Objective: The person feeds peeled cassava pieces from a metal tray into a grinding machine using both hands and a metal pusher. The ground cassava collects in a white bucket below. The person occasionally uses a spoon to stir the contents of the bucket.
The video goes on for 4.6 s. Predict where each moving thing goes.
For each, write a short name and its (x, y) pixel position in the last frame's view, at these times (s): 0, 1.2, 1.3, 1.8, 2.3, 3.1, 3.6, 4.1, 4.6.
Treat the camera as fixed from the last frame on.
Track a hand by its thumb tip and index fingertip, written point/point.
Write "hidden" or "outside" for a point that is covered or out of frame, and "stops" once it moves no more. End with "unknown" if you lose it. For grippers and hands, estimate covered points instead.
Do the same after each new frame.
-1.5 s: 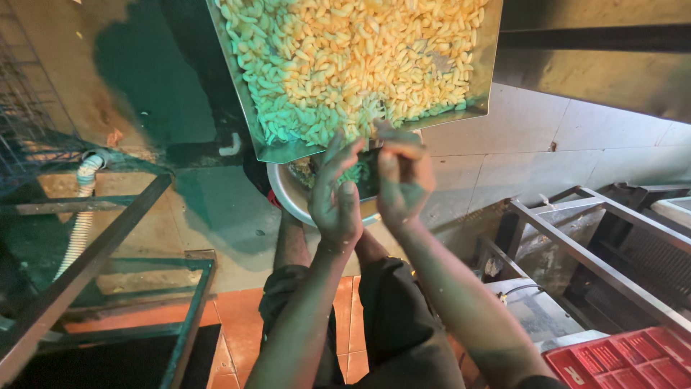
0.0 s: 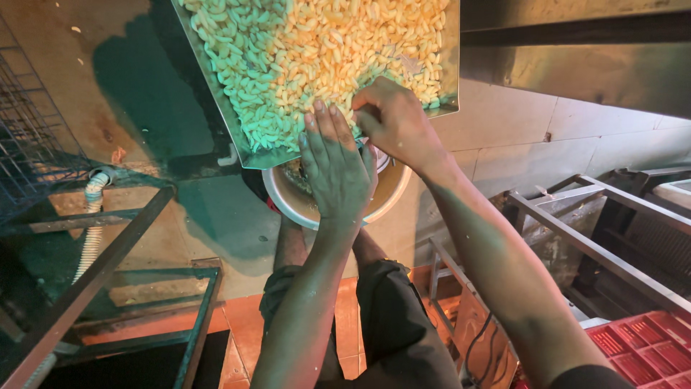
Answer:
handful of pale peeled pieces: hidden hidden hidden hidden hidden (347, 82) (351, 153) (354, 176) hidden
left hand: (367, 139)/(331, 108) (373, 141)/(334, 108) (371, 139)/(332, 106) (374, 136)/(332, 106) (383, 122)/(339, 81) (326, 82)/(320, 59) (335, 162)/(338, 135) (340, 182)/(347, 181) (341, 176)/(341, 143)
right hand: (360, 114)/(359, 106) (425, 97)/(426, 85) (464, 115)/(468, 104) (473, 161)/(473, 157) (436, 162)/(436, 156) (369, 65)/(362, 47) (375, 150)/(356, 124) (380, 179)/(363, 187) (409, 110)/(399, 105)

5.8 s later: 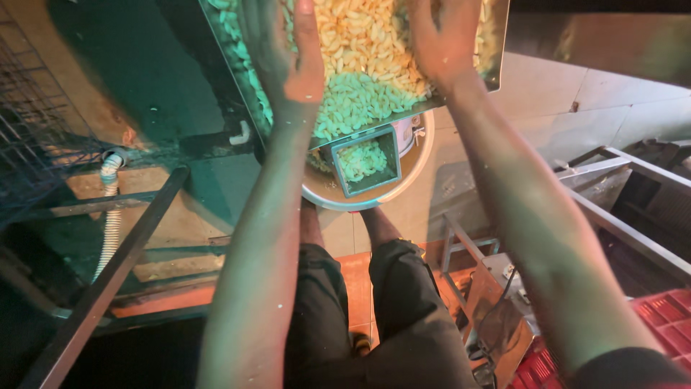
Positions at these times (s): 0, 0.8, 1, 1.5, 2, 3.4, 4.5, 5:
handful of pale peeled pieces: (362, 27) (373, 72) (379, 96) (374, 157) (375, 155) (357, 149) hidden hidden
left hand: (308, 7)/outside (340, 56)/(356, 44) (352, 98)/(362, 84) (371, 168)/(367, 165) (364, 165)/(363, 166) (354, 165)/(348, 126) (314, 142)/(310, 89) (286, 143)/(287, 104)
right hand: outside (412, 43)/(381, 27) (417, 82)/(396, 51) (406, 158)/(380, 152) (403, 158)/(391, 147) (376, 142)/(377, 130) (342, 149)/(353, 132) (350, 152)/(346, 139)

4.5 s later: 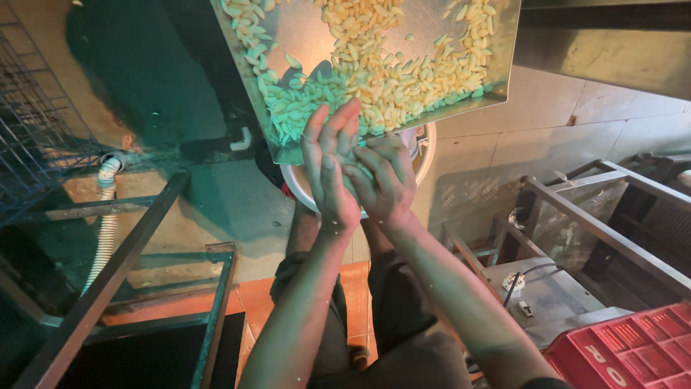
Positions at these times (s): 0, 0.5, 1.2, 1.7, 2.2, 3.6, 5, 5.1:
rectangular metal tray of peeled pieces: (367, 63) (367, 63) (367, 63) (367, 63) (367, 63) outside outside outside
left hand: (322, 159)/(319, 106) (294, 158)/(295, 118) (271, 158)/(283, 113) (260, 159)/(258, 121) (327, 94)/(319, 68) (324, 115)/(323, 97) (328, 123)/(328, 117) (326, 119)/(325, 112)
right hand: (348, 164)/(360, 148) (356, 166)/(353, 154) (331, 185)/(349, 134) (358, 170)/(350, 153) (351, 102)/(354, 55) (459, 85)/(461, 63) unknown

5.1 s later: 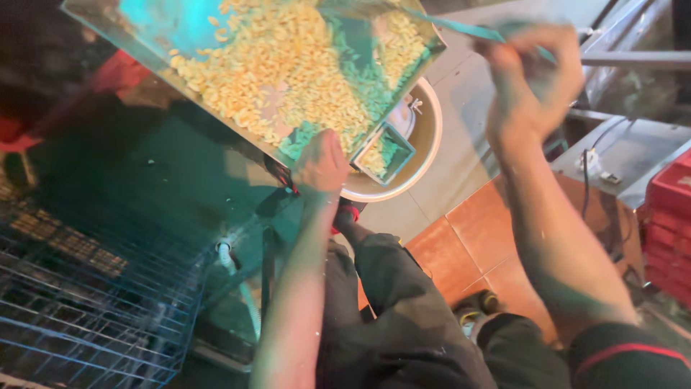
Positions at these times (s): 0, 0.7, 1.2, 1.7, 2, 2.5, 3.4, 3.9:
rectangular metal tray of peeled pieces: (272, 63) (288, 63) (288, 60) (289, 59) (292, 60) (295, 60) stops
metal fork: (448, 24) (411, 161) (404, 161) (392, 158) (403, 158) (391, 158) (377, 151) (390, 160)
left hand: (335, 136)/(332, 132) (314, 106)/(304, 105) (314, 106)/(306, 108) (316, 107)/(308, 110) (317, 106)/(308, 109) (319, 104)/(311, 106) (324, 103)/(316, 106) (325, 102)/(317, 107)
right hand: (488, 54)/(499, 52) (437, 170)/(432, 165) (415, 167)/(412, 163) (407, 162)/(402, 153) (413, 163)/(409, 156) (411, 162)/(405, 151) (398, 158)/(390, 149) (408, 168)/(401, 159)

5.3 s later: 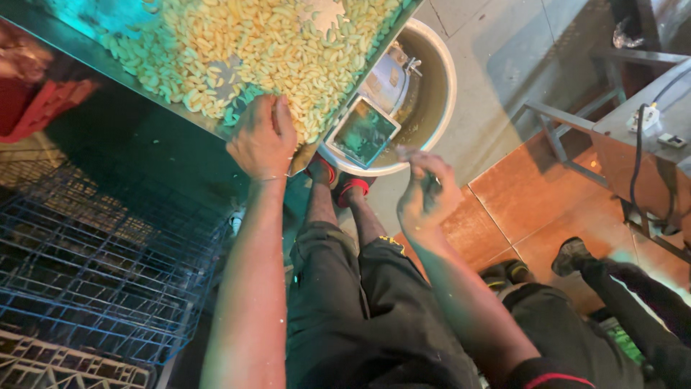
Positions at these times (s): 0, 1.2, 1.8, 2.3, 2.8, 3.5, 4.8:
rectangular metal tray of peeled pieces: (243, 49) (232, 32) (230, 35) (230, 42) (239, 45) (239, 44) (243, 49)
metal fork: (397, 153) (370, 167) (367, 158) (384, 171) (369, 163) (392, 152) (365, 159)
right hand: (410, 162)/(406, 154) (381, 170)/(372, 163) (384, 164)/(377, 155) (388, 190)/(382, 182) (381, 170)/(375, 161) (395, 157)/(387, 151) (386, 168)/(374, 158)

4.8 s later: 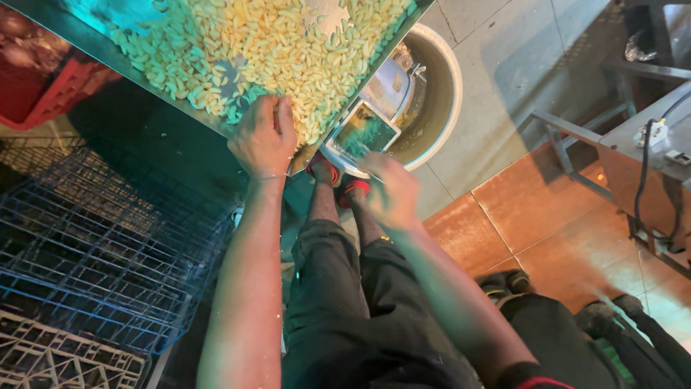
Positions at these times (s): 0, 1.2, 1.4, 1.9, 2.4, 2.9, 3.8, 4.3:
rectangular metal tray of peeled pieces: (250, 50) (248, 44) (247, 42) (244, 42) (248, 44) (254, 47) (268, 54) (272, 55)
metal fork: (365, 165) (359, 158) (374, 157) (387, 159) (389, 163) (407, 157) (391, 165) (429, 172)
right hand: (385, 175)/(374, 165) (377, 170)/(372, 160) (382, 168)/(375, 155) (395, 174)/(386, 166) (401, 178)/(396, 174) (429, 175)/(429, 169) (415, 191)/(413, 178) (420, 177)/(420, 167)

